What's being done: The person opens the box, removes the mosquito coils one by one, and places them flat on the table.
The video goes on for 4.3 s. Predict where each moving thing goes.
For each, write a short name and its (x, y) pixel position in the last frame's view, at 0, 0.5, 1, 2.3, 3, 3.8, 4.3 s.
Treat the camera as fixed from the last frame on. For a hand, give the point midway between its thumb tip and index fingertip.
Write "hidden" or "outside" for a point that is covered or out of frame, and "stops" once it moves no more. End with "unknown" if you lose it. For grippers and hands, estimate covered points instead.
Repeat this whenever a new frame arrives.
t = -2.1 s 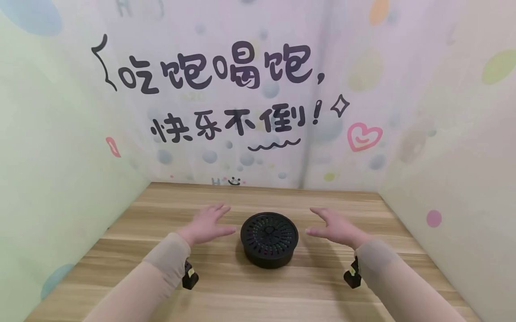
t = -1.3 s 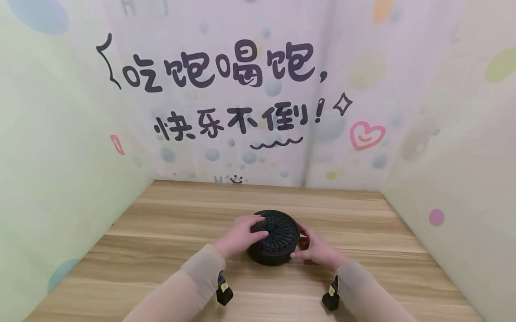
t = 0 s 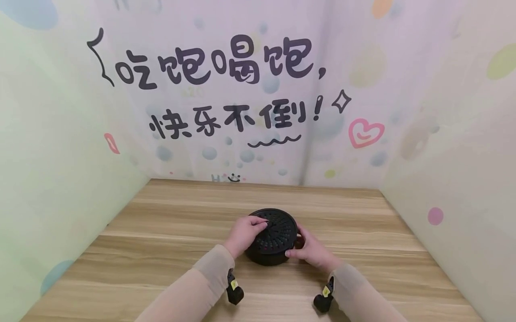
black slotted round lid: (270, 229) (268, 226) (244, 213) (196, 219) (195, 222) stops
left hand: (267, 223) (263, 219) (240, 206) (193, 214) (193, 217) (190, 213) (225, 218)

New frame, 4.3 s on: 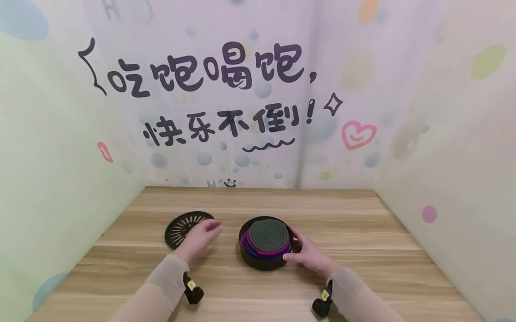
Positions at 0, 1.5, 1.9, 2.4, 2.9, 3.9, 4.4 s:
left hand: (221, 223) (244, 237) stops
right hand: (284, 240) (281, 238) (285, 226) (272, 220) (271, 223) stops

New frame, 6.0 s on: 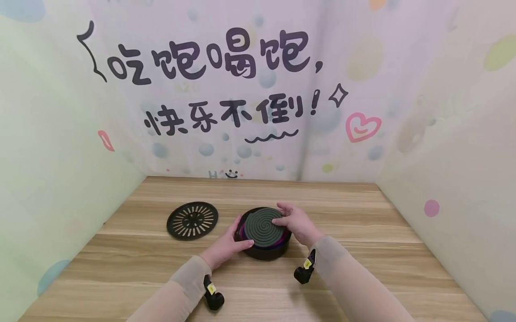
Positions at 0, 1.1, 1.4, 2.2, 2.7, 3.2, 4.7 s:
dark green mosquito coil: (264, 227) (264, 227) (266, 226) (290, 201) (300, 199) (303, 207) (297, 208)
right hand: (273, 212) (272, 215) (275, 214) (301, 196) (311, 197) (313, 204) (309, 208)

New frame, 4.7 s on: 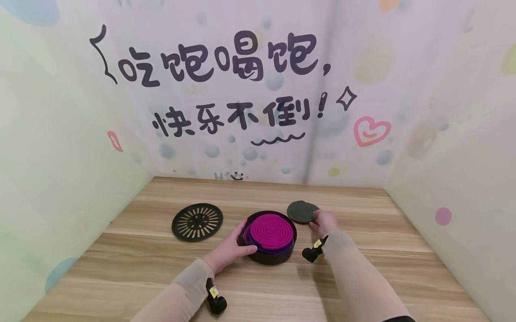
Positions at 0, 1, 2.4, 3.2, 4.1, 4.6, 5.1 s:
right hand: (315, 212) (317, 211) (285, 218) stops

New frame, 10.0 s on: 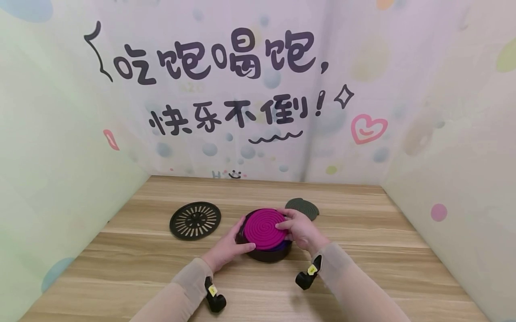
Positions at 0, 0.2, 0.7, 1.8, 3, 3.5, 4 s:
magenta mosquito coil: (266, 229) (268, 226) (280, 216) (327, 205) (340, 213) stops
right hand: (274, 218) (276, 216) (289, 210) (338, 204) (351, 214) unknown

